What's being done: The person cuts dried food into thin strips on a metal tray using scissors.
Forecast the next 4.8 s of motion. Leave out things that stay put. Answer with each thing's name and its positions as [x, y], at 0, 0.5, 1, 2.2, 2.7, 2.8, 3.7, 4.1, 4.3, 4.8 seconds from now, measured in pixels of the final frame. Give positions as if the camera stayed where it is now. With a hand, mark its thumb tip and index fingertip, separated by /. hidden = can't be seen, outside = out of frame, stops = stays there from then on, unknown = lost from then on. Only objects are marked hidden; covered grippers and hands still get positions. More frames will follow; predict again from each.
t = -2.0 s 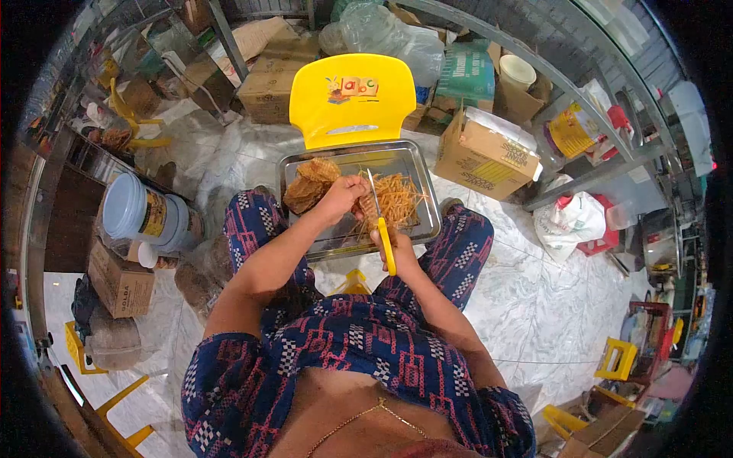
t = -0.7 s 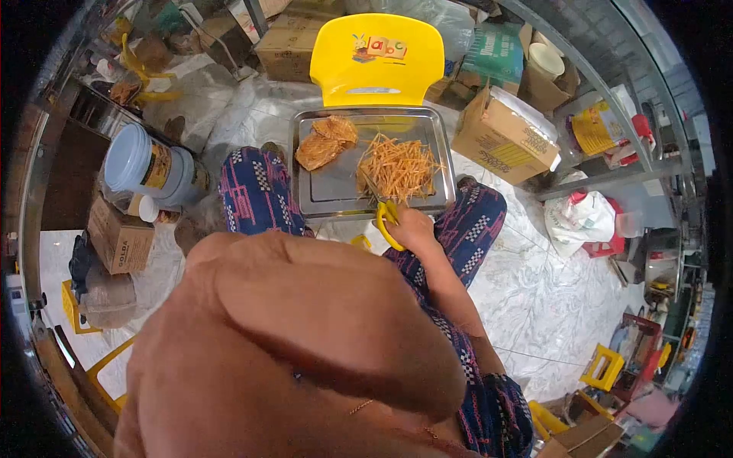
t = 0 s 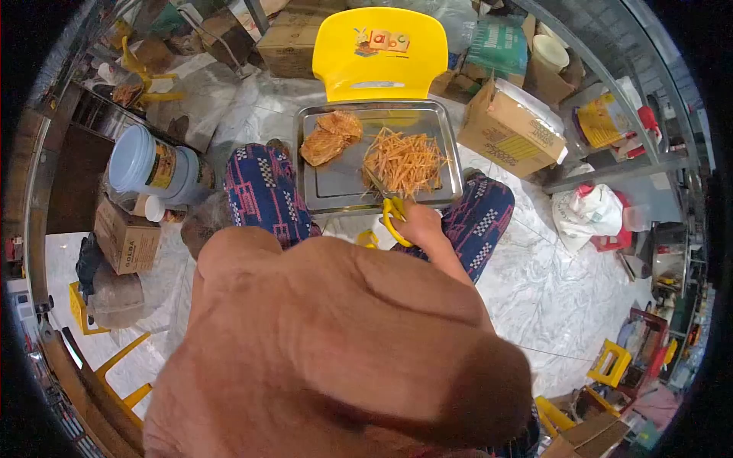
yellow-handled scissors: [388, 204] [389, 205] [388, 206] [479, 198] [493, 181] [490, 178] [505, 176] [507, 171] [499, 165] [494, 165]
left hand: [292, 344]/[365, 243] [292, 375]/[359, 262] [286, 421]/[343, 314] [329, 235]/[323, 213] [261, 169]/[252, 159] [260, 177]/[253, 170] [268, 172]/[266, 163] [262, 169]/[259, 161] [257, 166]/[253, 159] [265, 139]/[266, 114]
right hand: [392, 220]/[408, 211] [392, 221]/[407, 214] [391, 223]/[405, 215] [482, 202]/[469, 194] [532, 198]/[477, 188] [529, 196]/[474, 187] [526, 189]/[485, 191] [529, 185]/[489, 188] [523, 179]/[481, 181] [519, 179]/[476, 182]

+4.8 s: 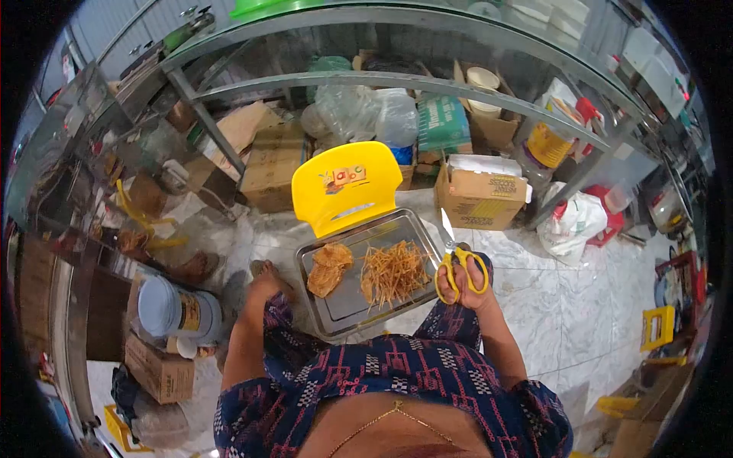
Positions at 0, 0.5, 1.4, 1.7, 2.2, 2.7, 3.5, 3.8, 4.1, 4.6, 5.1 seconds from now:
yellow-handled scissors: [454, 254] [451, 252] [445, 258] [439, 256] [438, 254] [418, 280] [387, 297] stops
left hand: [277, 281]/[272, 259] [272, 288]/[267, 262] [287, 280]/[286, 278] [348, 301]/[343, 298] [366, 288]/[358, 280] [348, 276]/[345, 273] [346, 265]/[348, 265] [351, 265]/[351, 265] [352, 264]/[353, 264] [350, 263]/[353, 265] [359, 266]/[363, 268]
right hand: [476, 256]/[445, 272] [471, 255]/[441, 270] [456, 260]/[434, 270] [457, 256]/[429, 269] [453, 258]/[427, 271] [429, 284]/[409, 286] [391, 313]/[390, 313] [391, 314]/[389, 310] [393, 309]/[393, 310] [391, 312]/[390, 313] [393, 310]/[398, 313]

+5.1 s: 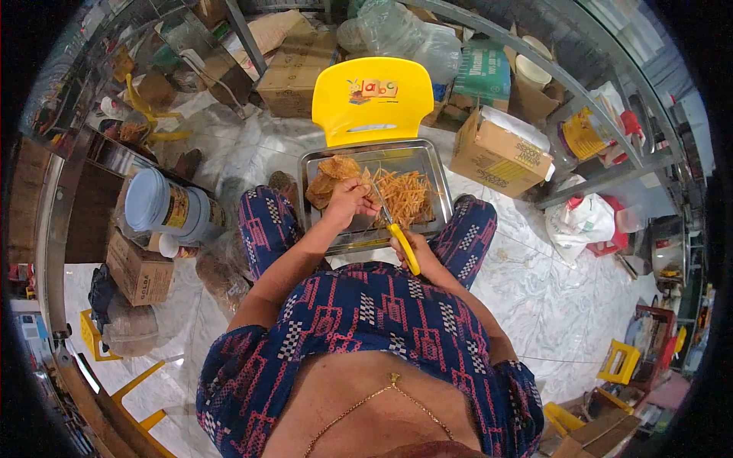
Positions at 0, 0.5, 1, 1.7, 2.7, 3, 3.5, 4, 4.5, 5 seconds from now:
sheet of dried food: [360, 183] [370, 195] [371, 196] [377, 205] [355, 173] [357, 175] [358, 175] [363, 183] [367, 188] [374, 196]
left hand: [367, 185]/[371, 188] [377, 194]/[379, 199] [373, 193]/[377, 197] [377, 196]/[381, 200] [361, 171]/[364, 175] [365, 175]/[369, 177] [366, 173]/[369, 178] [373, 183]/[376, 188] [375, 188]/[377, 194] [380, 191]/[382, 196]

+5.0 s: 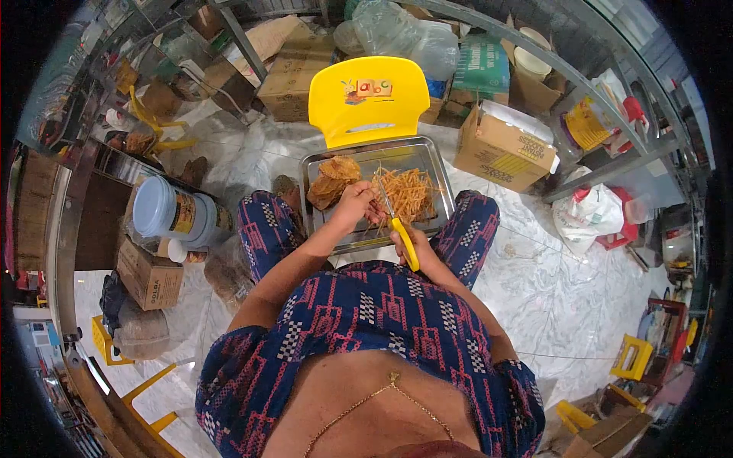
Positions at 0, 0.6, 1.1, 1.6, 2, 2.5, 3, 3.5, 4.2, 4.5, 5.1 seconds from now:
sheet of dried food: [371, 195] [377, 203] [354, 175] [355, 175] [356, 175] [360, 181] [362, 183] [371, 194] [373, 195] [376, 202] [365, 190]
left hand: [376, 190]/[380, 194] [380, 196]/[383, 201] [357, 174]/[362, 179] [361, 172]/[366, 179] [363, 172]/[367, 176] [367, 182]/[370, 187] [367, 180]/[371, 186] [376, 189]/[378, 199] [375, 189]/[378, 195] [379, 197]/[381, 204] [368, 183]/[372, 189]

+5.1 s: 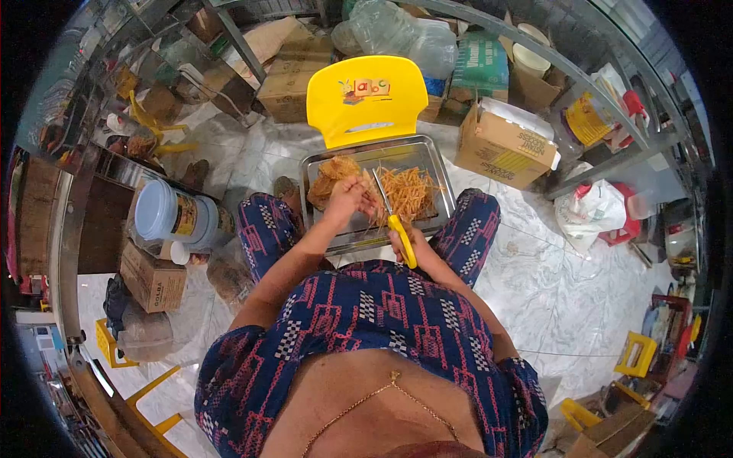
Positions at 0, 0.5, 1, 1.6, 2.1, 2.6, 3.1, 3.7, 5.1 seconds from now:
sheet of dried food: [364, 190] [353, 173] [355, 171] [362, 178] [362, 181] [370, 188] [376, 198] [359, 178] [363, 182]
left hand: [367, 183]/[371, 189] [361, 172]/[365, 175] [364, 171]/[368, 179] [369, 178]/[372, 185] [367, 179]/[372, 183] [374, 186]/[379, 192] [381, 195]/[383, 201] [365, 174]/[368, 181] [369, 180]/[372, 188]

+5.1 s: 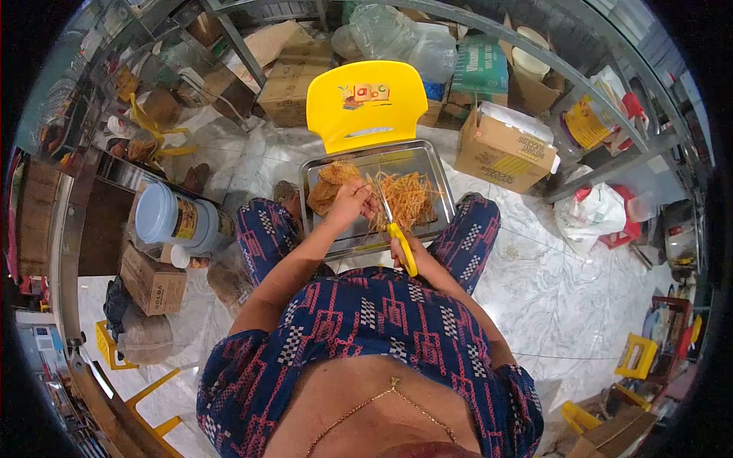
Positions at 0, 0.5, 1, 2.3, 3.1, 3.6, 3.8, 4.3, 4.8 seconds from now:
sheet of dried food: [362, 188] [364, 189] [373, 200] [356, 185] [355, 182] [357, 183] [357, 183] [360, 184] [366, 188]

